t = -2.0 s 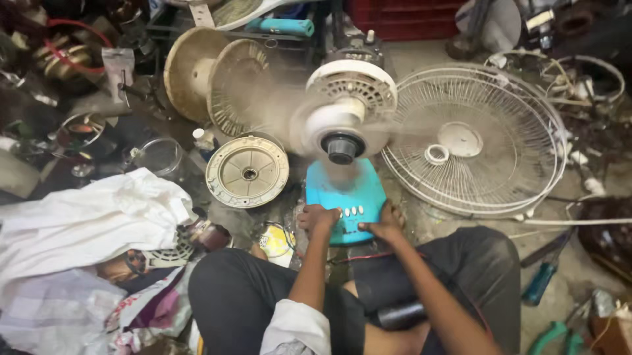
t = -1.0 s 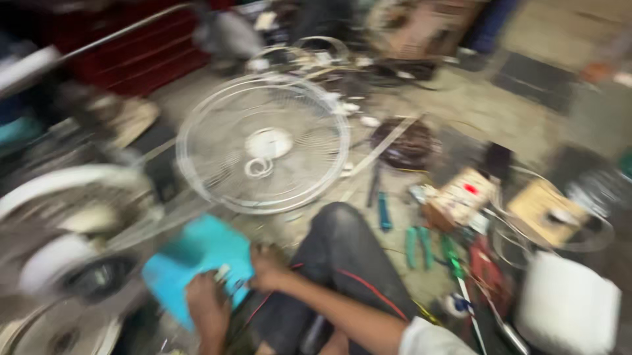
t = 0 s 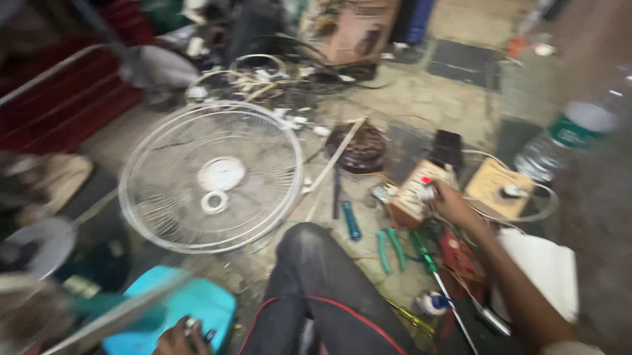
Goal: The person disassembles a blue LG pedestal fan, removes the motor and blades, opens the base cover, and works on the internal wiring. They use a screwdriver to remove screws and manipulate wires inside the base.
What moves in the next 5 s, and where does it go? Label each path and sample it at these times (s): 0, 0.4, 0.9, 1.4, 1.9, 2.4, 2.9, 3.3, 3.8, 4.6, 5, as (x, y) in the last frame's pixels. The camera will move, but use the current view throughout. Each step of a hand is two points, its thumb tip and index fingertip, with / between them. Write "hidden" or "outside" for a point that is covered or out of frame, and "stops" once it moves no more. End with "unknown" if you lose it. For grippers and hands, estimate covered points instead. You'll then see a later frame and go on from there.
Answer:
blue LG fan body: (173, 311) (160, 328) outside outside outside outside outside outside outside outside outside
white three-blade fan propeller: (49, 325) (49, 325) outside (28, 311) (52, 283) (36, 299) (31, 307) (38, 300) (45, 301) (286, 178) (231, 185)
black blade cap nut: outside outside outside (39, 342) (80, 294) (77, 298) (104, 285) hidden hidden hidden hidden
left hand: (199, 313)/(189, 310) (187, 333)/(160, 340) outside outside outside outside outside outside outside/(10, 354) outside (4, 313)/(21, 310)
right hand: (433, 204)/(435, 188) (247, 300)/(236, 273) outside outside/(37, 349) (42, 338)/(96, 328) (71, 338)/(110, 321) (145, 352)/(144, 300) outside outside/(14, 333) (302, 183)/(311, 194) outside

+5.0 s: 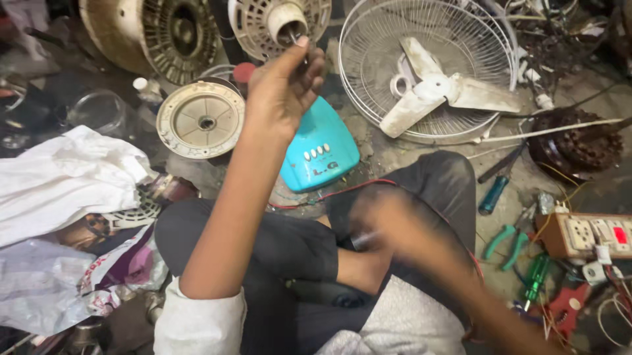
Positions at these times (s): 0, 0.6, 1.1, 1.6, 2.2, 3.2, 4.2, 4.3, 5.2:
blue LG fan body: (316, 138) (293, 171) (305, 121) (369, 108) (460, 162) (360, 158) (377, 147) (382, 165) (496, 195)
short black metal tube: (365, 239) (365, 239) (365, 239) (365, 239) (365, 239) (365, 239) (365, 239) (365, 239) (388, 262)
red power wire: (385, 181) (385, 181) hidden hidden hidden (585, 166) (568, 180) stops
left hand: (302, 40)/(306, 47) (279, 59)/(303, 68) (312, 77)/(277, 65) (300, 36)/(281, 31) (352, 85)/(372, 84) (308, 104)/(321, 108) (317, 107)/(332, 125) (301, 143)/(304, 140) (377, 137)/(360, 121)
right hand: (367, 232)/(364, 219) (399, 168)/(394, 164) (421, 148)/(434, 130) (418, 157)/(423, 142) (530, 215)/(576, 170) outside (417, 197)/(454, 163) (417, 197)/(453, 162) (405, 265)/(393, 240)

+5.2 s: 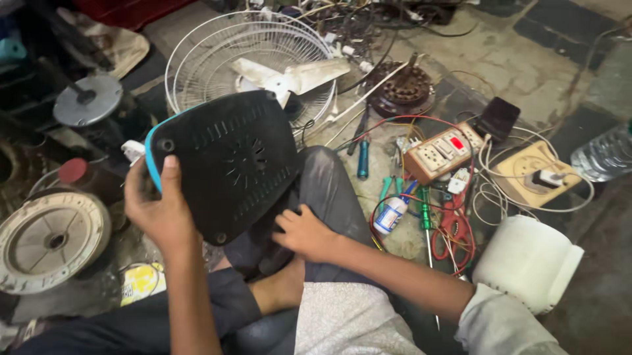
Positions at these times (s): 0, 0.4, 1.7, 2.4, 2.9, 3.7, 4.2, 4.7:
blue LG fan body: (222, 163) (225, 174) (201, 179) (207, 162) (210, 172) (186, 201) (178, 208) (185, 213)
yellow screwdriver: hidden (380, 252) hidden (249, 175) (238, 174) (236, 182) (218, 193) (216, 199)
short black metal tube: (276, 258) (384, 153) (364, 152) stops
left hand: (171, 161)/(154, 155) (193, 196)/(164, 179) (165, 188)/(153, 168) (170, 169)/(162, 148) (176, 174)/(151, 151) (174, 193)/(152, 170) (160, 208)/(152, 180) (174, 215)/(164, 184)
right hand: (298, 252)/(277, 237) (389, 173)/(394, 144) unknown

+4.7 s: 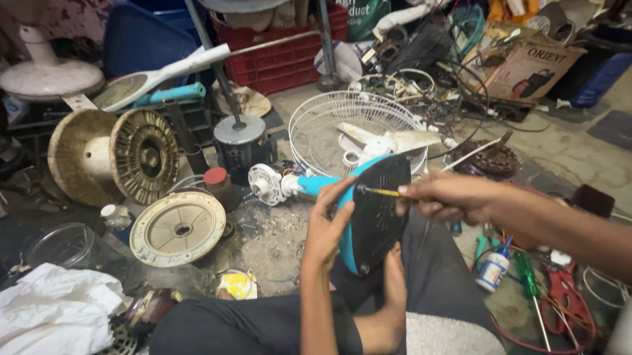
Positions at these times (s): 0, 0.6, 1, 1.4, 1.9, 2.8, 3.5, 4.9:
blue LG fan body: (363, 205) (363, 210) (368, 208) (381, 204) (376, 200) (379, 203) (403, 175) (373, 198)
yellow screwdriver: (400, 194) (391, 193) (401, 189) (406, 196) (408, 200) (407, 208) (545, 212) (401, 282)
left hand: (357, 204)/(354, 179) (356, 208)/(352, 182) (366, 202)/(363, 178) (374, 200)/(374, 179) (373, 208)/(364, 178) (370, 205)/(369, 185) (400, 201)/(408, 182) (356, 285)/(333, 265)
right hand: (403, 190)/(401, 184) (402, 201)/(398, 190) (398, 204)/(400, 182) (405, 203)/(403, 171) (403, 210)/(403, 173) (417, 218)/(409, 187) (537, 225)/(550, 211) (400, 288)/(388, 273)

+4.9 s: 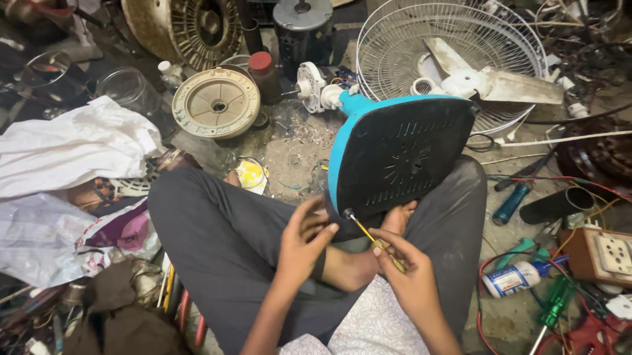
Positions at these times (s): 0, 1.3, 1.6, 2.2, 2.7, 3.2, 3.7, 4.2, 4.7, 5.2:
blue LG fan body: (395, 148) (394, 150) (390, 153) (391, 153) (390, 156) (388, 157) (386, 159) (386, 157) (391, 155) (391, 151)
yellow screwdriver: (380, 247) (379, 249) (380, 244) (379, 247) (383, 252) (374, 243) (375, 253) (377, 255) (379, 251) (514, 249)
left hand: (333, 228)/(321, 200) (347, 220)/(340, 192) (348, 222)/(340, 196) (340, 212)/(337, 197) (333, 205)/(340, 209) (333, 208)/(331, 202) (339, 230)/(349, 210) (341, 230)/(350, 211) (348, 228)/(351, 211) (357, 226)/(355, 212)
right hand: (376, 252)/(372, 232) (387, 253)/(381, 252) (377, 254)/(382, 243) (385, 252)/(386, 241) (380, 256)/(386, 237) (384, 243)/(385, 244) (378, 254)/(381, 238) (377, 259)/(383, 215) (375, 254)/(383, 231) (488, 262)/(509, 235)

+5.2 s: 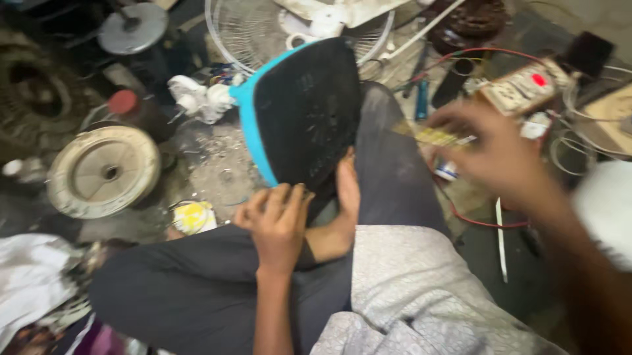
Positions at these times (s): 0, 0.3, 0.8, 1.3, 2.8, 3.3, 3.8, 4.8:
blue LG fan body: (296, 113) (307, 120) (307, 120) (307, 120) (298, 123) (304, 128) (305, 129) (310, 134)
yellow screwdriver: (433, 136) (498, 117) (485, 115) (411, 94) (385, 49) (390, 51) stops
left hand: (307, 197)/(298, 185) (343, 216)/(342, 208) (452, 185)/(450, 174) (406, 120)/(394, 113) (324, 47)/(343, 45) (320, 45)/(343, 45) (322, 38)/(335, 43) (353, 69)/(362, 53)
right hand: (421, 159)/(423, 127) (489, 135)/(497, 112) (495, 128)/(499, 112) (412, 106)/(413, 90) (385, 65)/(386, 53) (389, 63)/(396, 46) (392, 56)/(397, 51) (395, 65)/(397, 53)

